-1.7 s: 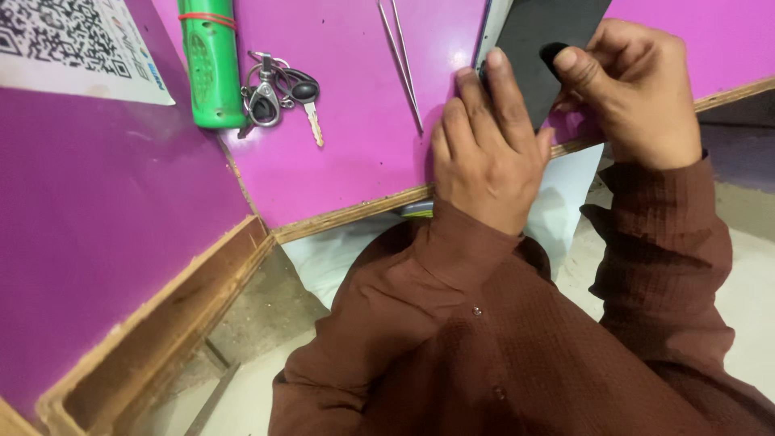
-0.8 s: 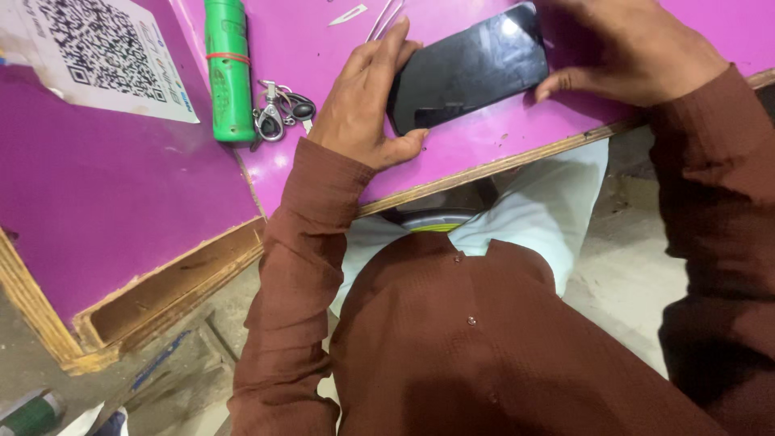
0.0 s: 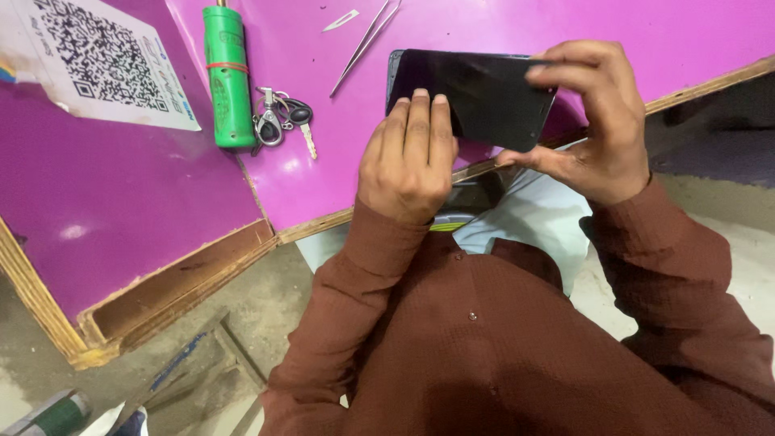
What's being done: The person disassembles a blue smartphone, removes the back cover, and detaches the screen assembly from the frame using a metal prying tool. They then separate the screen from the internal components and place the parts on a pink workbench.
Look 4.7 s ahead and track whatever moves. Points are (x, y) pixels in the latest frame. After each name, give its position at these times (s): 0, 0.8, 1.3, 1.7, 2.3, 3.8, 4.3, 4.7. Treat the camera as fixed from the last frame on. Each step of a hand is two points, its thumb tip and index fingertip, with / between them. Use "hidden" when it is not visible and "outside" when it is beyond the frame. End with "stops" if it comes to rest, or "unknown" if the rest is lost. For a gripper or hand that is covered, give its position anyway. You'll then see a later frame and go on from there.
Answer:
black phone screen panel: (475, 99) (483, 71) (483, 76) (486, 77) (502, 89) (497, 98) stops
phone frame with silver inner plate: (466, 97) (504, 116) (516, 138) stops
left hand: (439, 125)/(435, 97) (419, 95)/(436, 62) (420, 94)/(444, 59) (427, 92)/(448, 59) (437, 96)/(456, 61) (445, 100)/(461, 67) stops
right hand: (497, 167)/(539, 70) (495, 169)/(515, 74) (489, 142)/(516, 60) (497, 139)/(518, 76) (493, 132)/(510, 110) (509, 114)/(526, 103) (514, 112)/(520, 108) (496, 131)/(503, 100)

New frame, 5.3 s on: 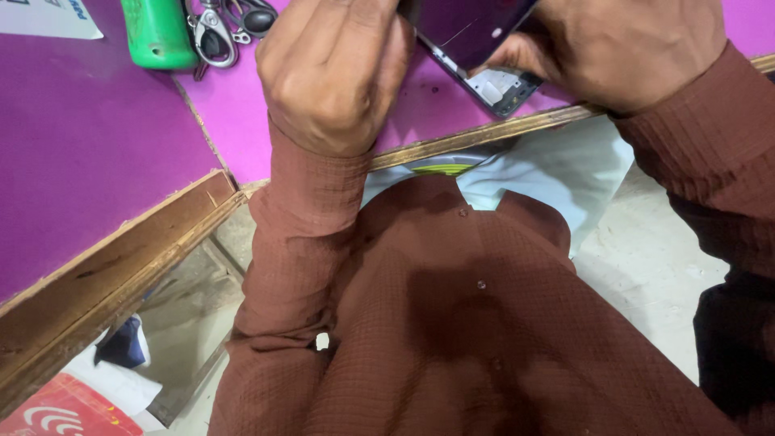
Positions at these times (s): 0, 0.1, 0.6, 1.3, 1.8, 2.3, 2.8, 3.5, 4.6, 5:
black phone screen panel: (466, 18) (470, 20) (470, 17) (471, 13) (480, 12) (480, 10) (484, 10) (460, 11) (479, 12) (483, 11)
left hand: (382, 20)/outside (383, 18)/outside (376, 14)/outside (378, 16)/outside (382, 9)/outside (378, 14)/outside (375, 12)/outside (365, 12)/outside (380, 7)/outside (373, 16)/outside
right hand: (502, 47)/(531, 16) (500, 45)/(530, 20) (514, 26)/(548, 13) (505, 40)/(542, 46) (509, 37)/(547, 26) (525, 42)/(539, 43) (503, 52)/(530, 36) (501, 63)/(541, 15) (502, 58)/(526, 36) (492, 60)/(529, 43)

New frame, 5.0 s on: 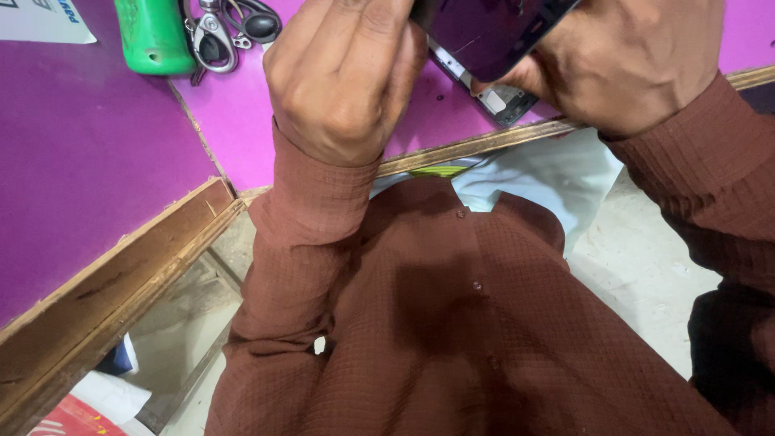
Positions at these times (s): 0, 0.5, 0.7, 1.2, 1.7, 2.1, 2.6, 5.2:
black phone screen panel: (490, 25) (492, 25) (491, 23) (482, 22) (488, 17) (496, 16) (474, 2) hidden
left hand: (382, 27)/outside (379, 30)/outside (378, 28)/outside (376, 24)/outside (377, 20)/outside (381, 14)/outside outside outside
right hand: (495, 72)/(531, 57) (494, 55)/(536, 43) (502, 50)/(530, 49) (488, 63)/(510, 44) (501, 68)/(525, 37) (507, 59)/(544, 42) (505, 81)/(557, 29) unknown

